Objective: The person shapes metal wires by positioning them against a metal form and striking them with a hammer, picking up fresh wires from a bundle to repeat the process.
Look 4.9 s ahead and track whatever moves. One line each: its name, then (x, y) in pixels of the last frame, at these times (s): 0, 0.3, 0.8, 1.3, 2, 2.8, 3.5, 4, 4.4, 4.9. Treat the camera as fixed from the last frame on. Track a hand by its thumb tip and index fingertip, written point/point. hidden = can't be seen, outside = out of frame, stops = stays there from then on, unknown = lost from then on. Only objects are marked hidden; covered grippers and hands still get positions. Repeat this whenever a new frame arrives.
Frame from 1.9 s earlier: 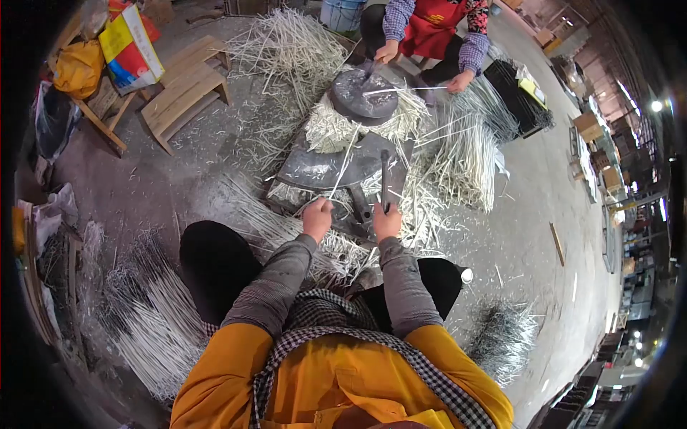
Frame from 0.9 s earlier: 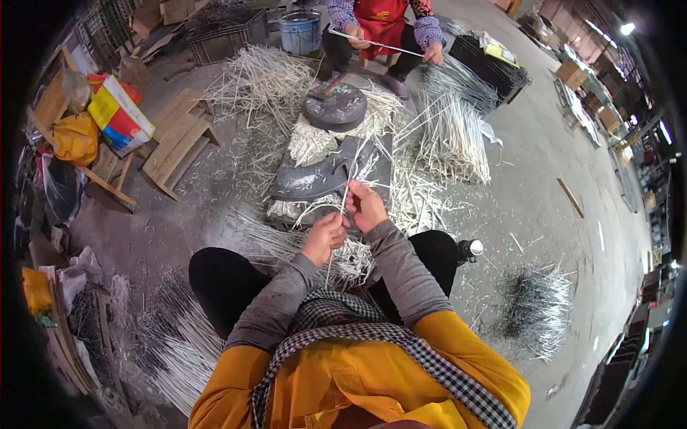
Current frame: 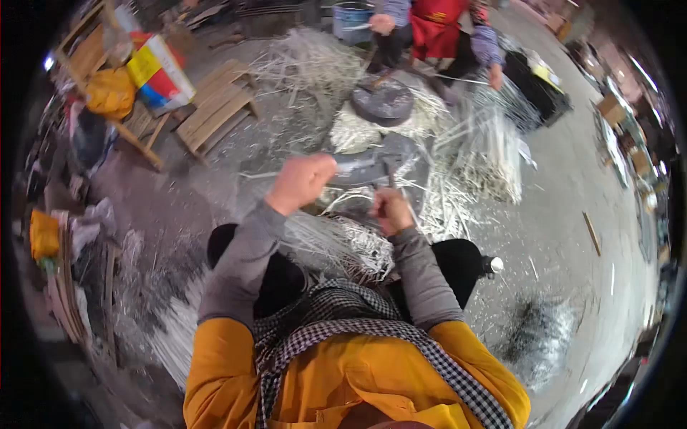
claw hammer: (391, 177) (391, 177) (391, 177) (391, 177) (391, 177) (403, 176) (401, 178) (390, 176) (390, 174) (393, 162)
white-coated metal wire: (295, 172) (208, 176) (180, 296) hidden hidden hidden hidden hidden hidden hidden
white-coated metal wire: hidden hidden hidden hidden (298, 247) (335, 210) (353, 185) stops
left hand: (335, 170)/(333, 170) (204, 207)/(204, 208) (191, 303)/(188, 306) (228, 151)/(227, 149) (308, 257)/(304, 253) (330, 214)/(326, 214) (333, 218)/(334, 219) (328, 216)/(327, 214) (340, 220)/(343, 226) (335, 222)/(337, 224)
right hand: (381, 190)/(380, 195) (422, 187)/(419, 191) (420, 190)/(417, 193) (431, 193)/(429, 195) (404, 185)/(401, 184) (403, 202)/(409, 202) (399, 201)/(402, 210) (393, 195)/(391, 210) (394, 193)/(391, 208) (396, 184)/(399, 195)

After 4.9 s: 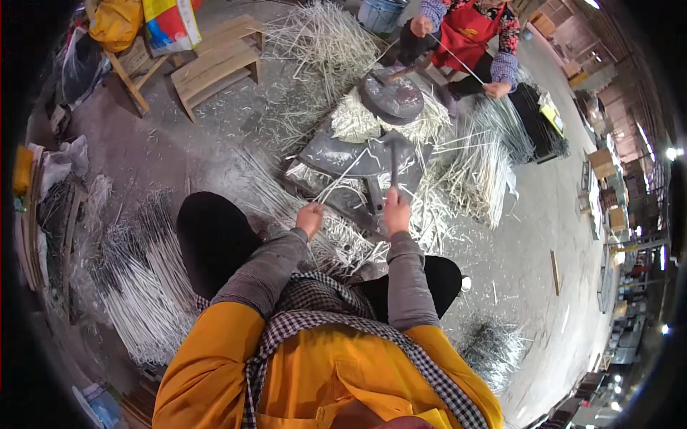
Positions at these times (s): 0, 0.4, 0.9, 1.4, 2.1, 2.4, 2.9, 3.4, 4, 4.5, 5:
claw hammer: (394, 163) (393, 162) (394, 173) (390, 181) (388, 176) (384, 175) (384, 166) (403, 151) (378, 174) (389, 158) (410, 162)
right hand: (392, 187)/(391, 198) (388, 189)/(386, 199) (389, 199)/(389, 210) (385, 202)/(388, 214) (386, 190)/(387, 203) (385, 198)/(387, 208) (381, 187)/(384, 199) (388, 187)/(382, 198) (378, 198)/(376, 212) (384, 184)/(377, 199) (388, 196)/(382, 206)

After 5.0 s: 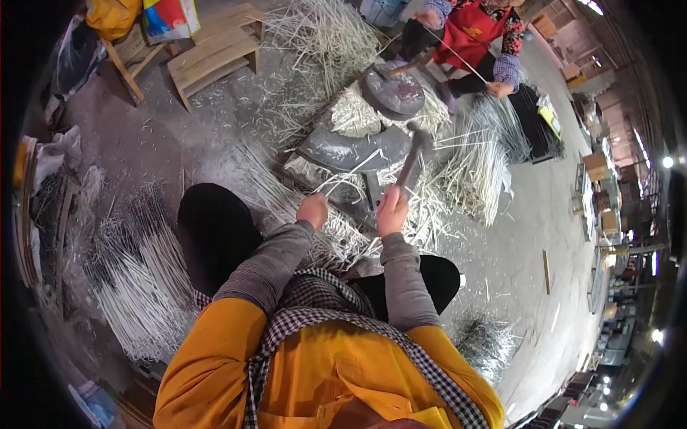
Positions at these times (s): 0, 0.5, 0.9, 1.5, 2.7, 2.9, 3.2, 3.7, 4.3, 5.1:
claw hammer: (411, 160) (374, 180) (377, 179) (404, 156) (402, 161) (372, 181) (375, 177) (389, 160) (374, 182) (372, 180)
white-coated metal wire: (353, 171) (354, 170) (357, 168) (360, 165) (364, 161) (363, 162) (357, 168) (360, 165) (367, 159) (368, 160)
left hand: (324, 205)/(324, 205) (329, 197)/(327, 199) (332, 194)/(328, 195) (333, 191)/(331, 193) (339, 186)/(337, 189) (341, 181)/(338, 183) (333, 191)/(330, 197) (337, 188)/(333, 193) (338, 182)/(335, 187) (340, 183)/(336, 186)
right hand: (389, 194)/(382, 203) (377, 197)/(381, 207) (375, 199)/(380, 211) (389, 191)/(382, 205) (385, 196)/(380, 207) (372, 204)/(378, 216) (376, 199)/(374, 212) (383, 197)/(378, 212) (376, 203)/(378, 214) (374, 202)/(373, 217)

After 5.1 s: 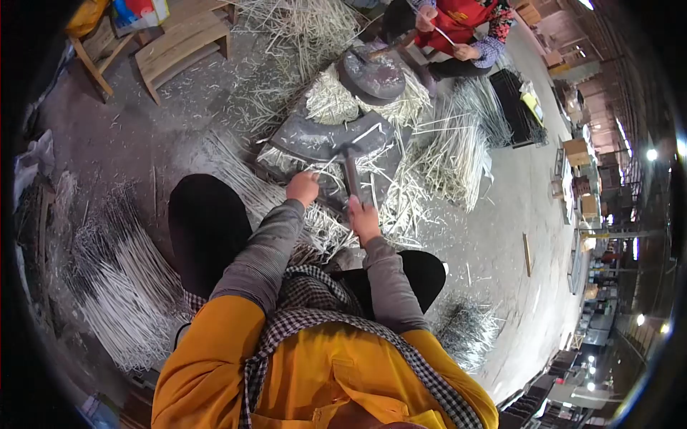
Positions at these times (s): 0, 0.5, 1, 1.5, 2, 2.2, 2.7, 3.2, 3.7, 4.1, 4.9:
claw hammer: (351, 172) (384, 157) (357, 166) (362, 157) (383, 146) (359, 168) (385, 150) (392, 153) (368, 160) (369, 161) (366, 167)
white-coated metal wire: (346, 149) (347, 145) (345, 151) (344, 153) (343, 156) (341, 159) (340, 162) (343, 161) (340, 165) (340, 165) (344, 158)
left hand: (317, 174)/(312, 177) (319, 178)/(314, 180) (319, 177)/(312, 181) (316, 182)/(309, 186) (316, 187)/(311, 192) (316, 181)/(309, 186) (310, 193)/(306, 195) (312, 191)/(307, 193) (310, 193)/(306, 198) (306, 195)/(302, 195) (312, 184)/(307, 187)
right hand: (354, 195)/(353, 211) (370, 192)/(361, 202) (360, 192)/(358, 203) (362, 187)/(357, 201) (369, 186)/(363, 196) (360, 190)/(364, 202) (375, 183)/(367, 194) (371, 186)/(369, 197) (367, 183)/(367, 192) stops

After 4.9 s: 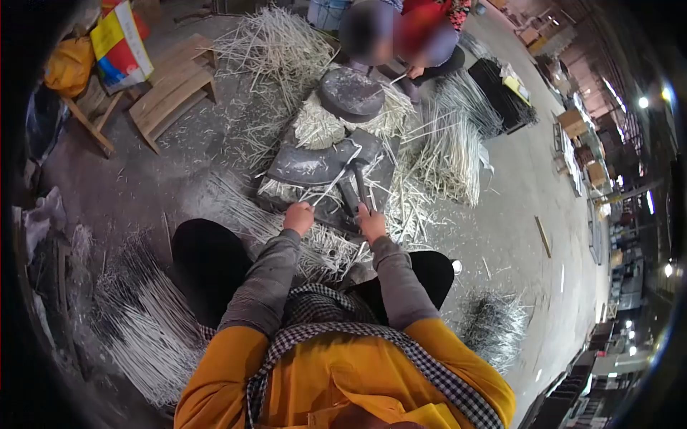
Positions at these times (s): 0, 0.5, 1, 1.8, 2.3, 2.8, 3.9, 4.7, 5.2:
claw hammer: (360, 182) (367, 170) (378, 153) (370, 168) (360, 180) stops
white-coated metal wire: (337, 178) (337, 179) (337, 184) (337, 182) (361, 195) (356, 209) (328, 178) (327, 180) (357, 181)
left hand: (312, 207)/(308, 211) (314, 210)/(311, 214) (308, 217)/(309, 220) (309, 215)/(308, 219) (332, 220)/(326, 219) (332, 225)/(328, 224) (317, 200)/(316, 201) (318, 202)/(319, 201) (343, 207)/(345, 211)
right hand: (360, 201)/(364, 210) (365, 198)/(366, 211) (375, 181)/(369, 195) (367, 192)/(372, 202) (368, 183)/(364, 193) (374, 203)/(373, 211) outside unknown

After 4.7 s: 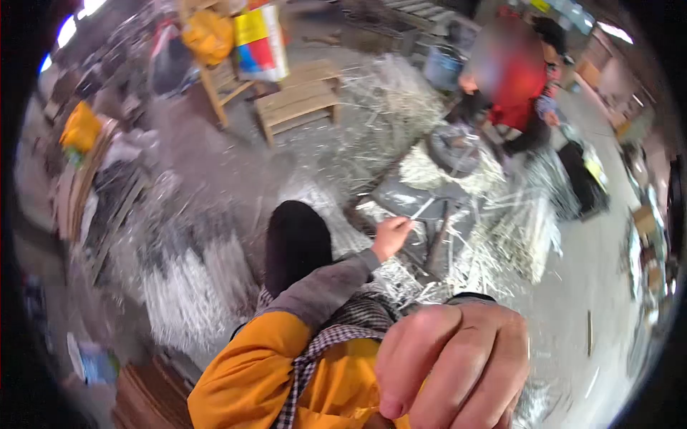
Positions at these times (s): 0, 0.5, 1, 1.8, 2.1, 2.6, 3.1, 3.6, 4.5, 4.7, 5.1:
white-coated metal wire: (423, 207) (445, 216) (442, 215) (460, 230) (462, 240) (455, 243) (451, 228) (358, 126) (210, 246) hidden hidden
left hand: (411, 222)/(411, 223) (428, 234)/(428, 238) (427, 231)/(429, 237) (441, 242)/(440, 244) (445, 248)/(444, 249) (437, 250)/(436, 252) (432, 235)/(431, 239) (337, 144)/(338, 143) (214, 248)/(208, 250) (252, 180)/(253, 180) (402, 177)/(405, 170)

